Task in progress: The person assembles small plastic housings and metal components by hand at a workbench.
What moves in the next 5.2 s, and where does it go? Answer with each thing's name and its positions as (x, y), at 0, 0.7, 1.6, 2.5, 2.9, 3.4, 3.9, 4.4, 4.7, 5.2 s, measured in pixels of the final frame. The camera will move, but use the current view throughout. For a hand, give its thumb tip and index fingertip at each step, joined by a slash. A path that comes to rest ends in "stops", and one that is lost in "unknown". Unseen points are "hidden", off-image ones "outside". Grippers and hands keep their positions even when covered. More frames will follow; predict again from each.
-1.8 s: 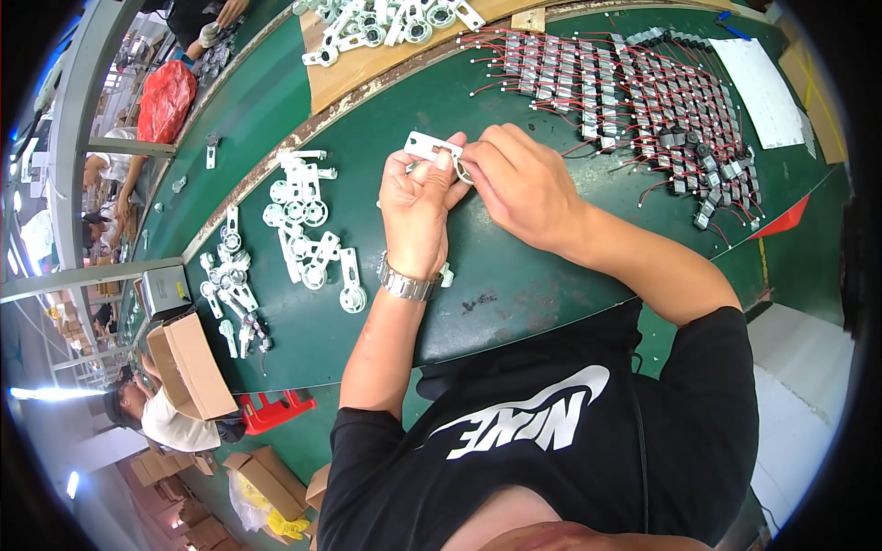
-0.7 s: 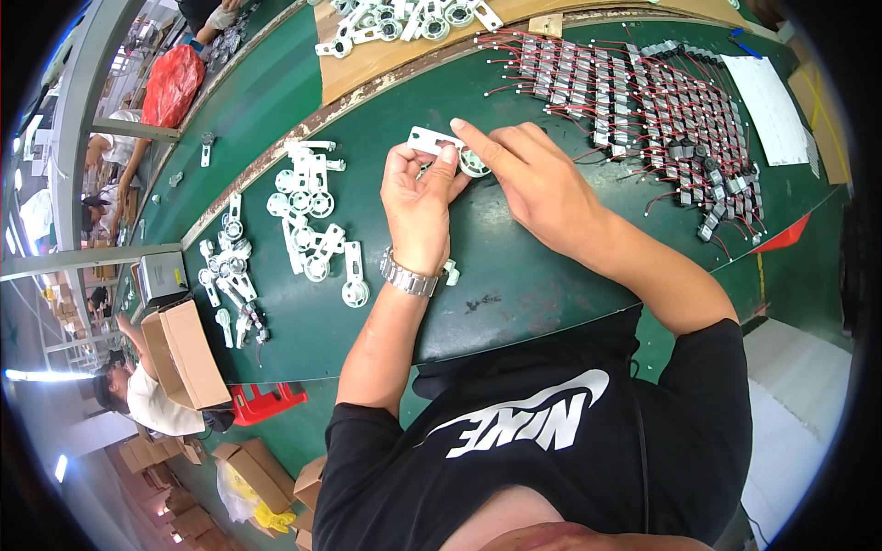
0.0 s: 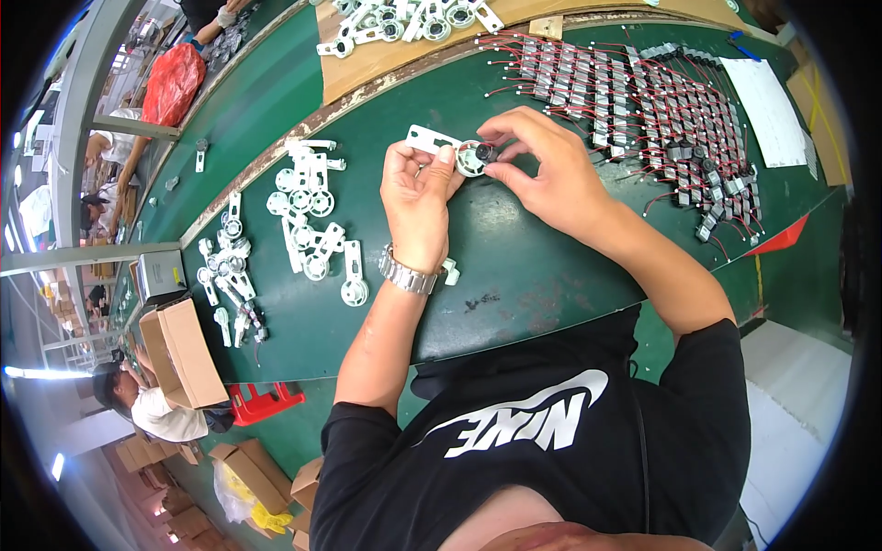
white plastic housing: (446, 147) (442, 146) (459, 151) (462, 151) (457, 147) (452, 145) (464, 147) (469, 151) stops
left hand: (447, 151)/(434, 146) (445, 151)/(429, 148) (467, 157)/(449, 152) (473, 157)/(455, 152) (465, 154)/(448, 149) (459, 155)/(439, 145) (463, 154)/(451, 143) (474, 161)/(462, 153) (483, 161)/(471, 151) (483, 163)/(467, 147)
right hand: (488, 167)/(486, 134) (488, 183)/(497, 147) (495, 188)/(496, 160) (492, 174)/(491, 154) (493, 166)/(493, 147) (482, 168)/(490, 149) (491, 153)/(476, 136) (491, 160)/(484, 144) (490, 149)/(482, 139) (490, 157)/(478, 144)

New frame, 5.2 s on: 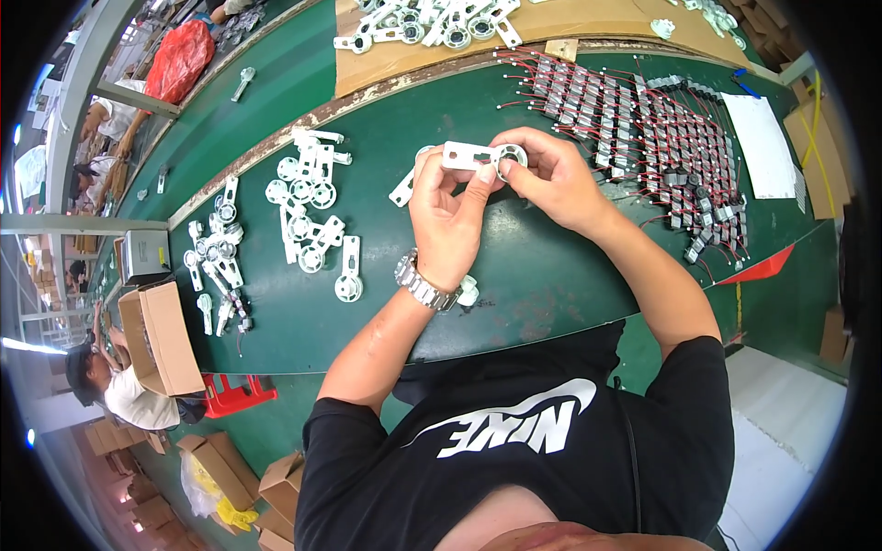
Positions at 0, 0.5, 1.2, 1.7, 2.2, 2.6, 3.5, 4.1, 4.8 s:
white plastic housing: (485, 158) (478, 155) (489, 162) (498, 106) hidden hidden hidden hidden hidden
small motor with red wires: (510, 161) (504, 158) (512, 166) (521, 116) hidden hidden hidden hidden hidden
white plastic housing: (407, 185) (407, 185) (407, 185) (407, 185) (414, 160) (430, 164) (445, 163) (456, 165) (452, 166)
left hand: (492, 171)/(479, 154) (483, 166)/(470, 153) (495, 179)/(481, 162) (427, 153)/(384, 129) (419, 172)/(411, 159) (439, 149)/(425, 139) (435, 145)/(438, 140) (446, 152)/(450, 150) (449, 150)/(450, 149)
right hand: (499, 166)/(488, 152) (506, 152)/(483, 145) (507, 156)/(489, 152) (516, 109)/(515, 118) (553, 115)/(550, 100) (605, 187)/(601, 168) (483, 165)/(488, 164) (488, 165)/(492, 159) (493, 171)/(489, 167)

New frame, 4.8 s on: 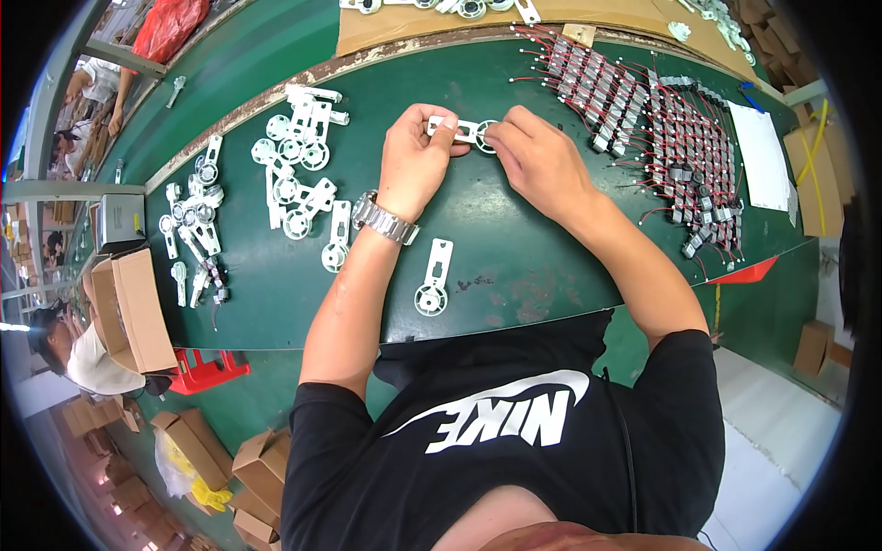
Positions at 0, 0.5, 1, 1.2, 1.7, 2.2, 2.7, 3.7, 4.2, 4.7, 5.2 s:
white plastic housing: (464, 132) (467, 134) (462, 134) (468, 137) (467, 137) (476, 139) (470, 141) (479, 132) (492, 140) (484, 130) (496, 108)
small motor with red wires: hidden hidden (500, 141) (498, 141) (493, 140) (503, 151) (499, 145) (504, 134) (516, 139) (509, 129) (522, 107)
left hand: (455, 118)/(455, 118) (464, 123)/(462, 124) (462, 123)/(450, 117) (466, 125)/(454, 116) (465, 126)/(451, 113) (479, 137)/(463, 118) (479, 133)/(464, 118) (481, 126)/(467, 118) (495, 139)/(481, 128) (484, 124)/(469, 115) (472, 190)/(428, 177)
right hand: (499, 145)/(496, 140) (513, 159)/(505, 116) (501, 153)/(488, 129) (505, 152)/(488, 128) (498, 153)/(492, 135) (498, 165)/(501, 145) (500, 152)/(501, 134) (506, 135)/(493, 118) (509, 139)/(502, 126) (506, 139)/(496, 123) (515, 107)/(513, 107)

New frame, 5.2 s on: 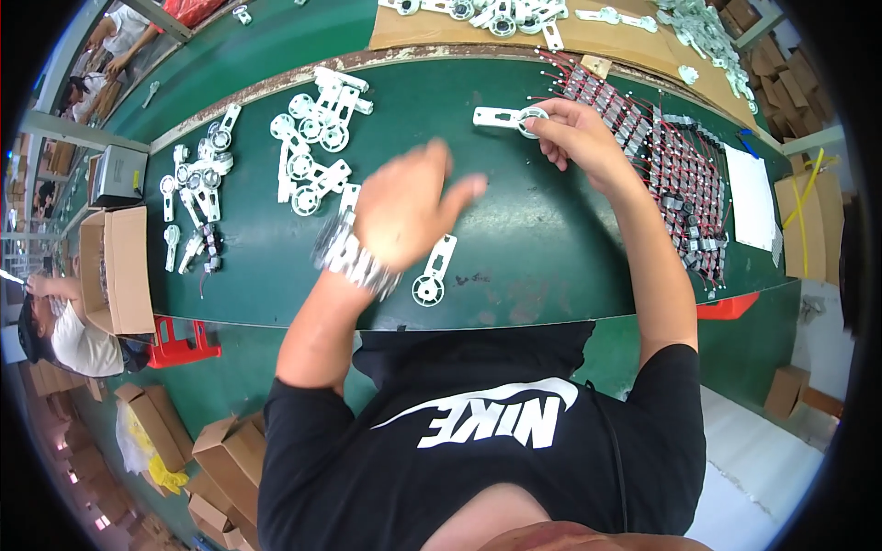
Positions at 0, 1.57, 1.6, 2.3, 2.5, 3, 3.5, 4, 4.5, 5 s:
white plastic housing: (434, 271) (462, 117) (462, 117) (467, 116) (477, 124) (484, 127) (488, 128) (496, 129) (482, 127) (483, 126)
left hand: (480, 191)/(439, 174) (466, 107)/(477, 109) (465, 107)/(476, 110) (458, 114)/(469, 107) (471, 123)/(477, 113) (480, 127)/(476, 119) (486, 134)/(481, 123) (491, 137)/(488, 129) (479, 131)/(478, 132) (483, 131)/(478, 128)
right hand: (528, 122)/(524, 122) (546, 124)/(548, 114) (542, 123)/(541, 116) (517, 127)/(525, 123) (504, 138)/(512, 131) (504, 144)/(511, 138) (507, 145)/(512, 148) (515, 127)/(521, 120) (514, 130)/(530, 121) (505, 172)/(525, 156)

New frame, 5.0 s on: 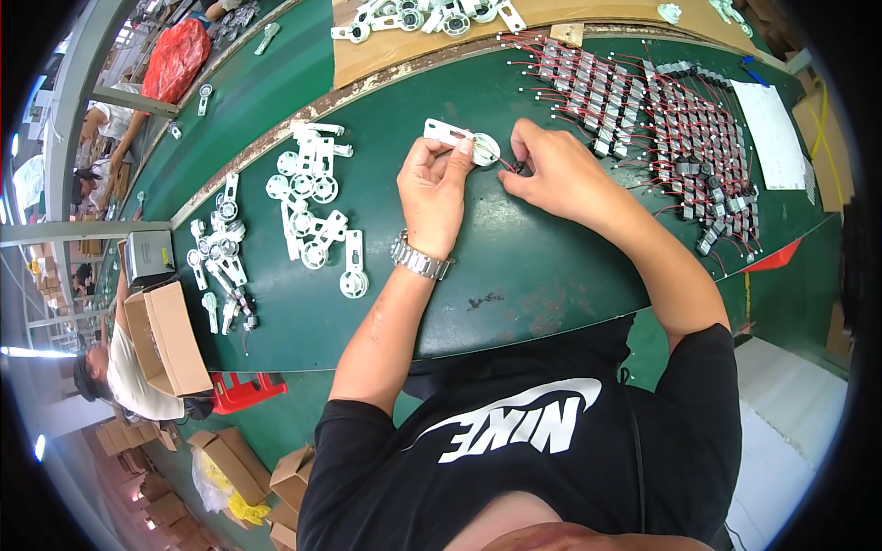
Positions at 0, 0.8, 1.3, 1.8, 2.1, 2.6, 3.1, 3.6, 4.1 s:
white plastic housing: (462, 141) (463, 141) (469, 140) (471, 144) (472, 142) (464, 144) (468, 123) (445, 136) (454, 138)
small motor with red wires: (524, 169) (505, 150) (497, 144) (496, 148) (496, 148) (490, 145) (494, 135) (469, 149) (474, 158)
left hand: (465, 143)/(461, 140) (469, 144)/(463, 140) (474, 150)/(470, 137) (468, 154)/(466, 140) (467, 153)/(466, 148) (438, 149)/(439, 141) (436, 129)/(457, 126) (441, 138)/(444, 131) (443, 144)/(443, 141)
right hand: (501, 180)/(520, 156) (504, 166)/(500, 149) (495, 160)/(502, 142) (487, 176)/(496, 144) (489, 173)/(496, 145) (488, 166)/(489, 139) (491, 155)/(496, 128) (477, 146)/(469, 126) (482, 157)/(465, 139)

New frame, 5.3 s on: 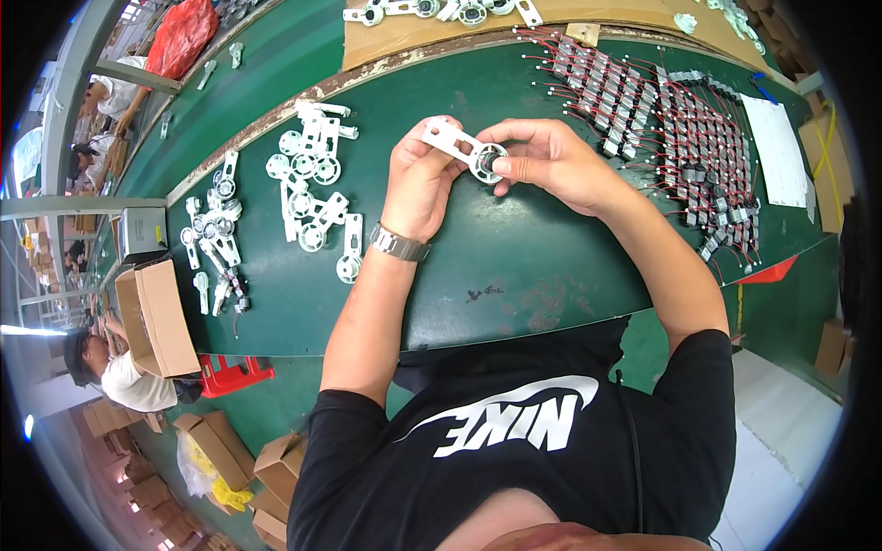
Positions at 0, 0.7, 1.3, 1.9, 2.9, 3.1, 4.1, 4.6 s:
white plastic housing: (464, 149) (470, 128) (477, 128) (476, 129) (499, 98) (501, 31) hidden hidden
small motor with red wires: (489, 163) (495, 138) (502, 136) (500, 133) (524, 103) (527, 38) hidden hidden
pair of white plastic housings: hidden hidden hidden hidden hidden hidden (442, 106) (460, 115)
small motor with red wires: hidden hidden hidden hidden hidden hidden (571, 153) (520, 154)
left hand: (454, 137)/(457, 129) (453, 121)/(458, 125) (461, 122)/(466, 127) (461, 126)/(465, 130) (345, 137)/(313, 135) (352, 150)/(328, 150) (432, 108)/(446, 112) (461, 120)/(470, 121)
right hand: (494, 167)/(473, 149) (497, 139)/(478, 132) (502, 133)/(481, 127) (499, 126)/(482, 127) (512, 95)/(515, 104) (519, 25)/(518, 37) (565, 139)/(573, 138) (500, 145)/(504, 148)

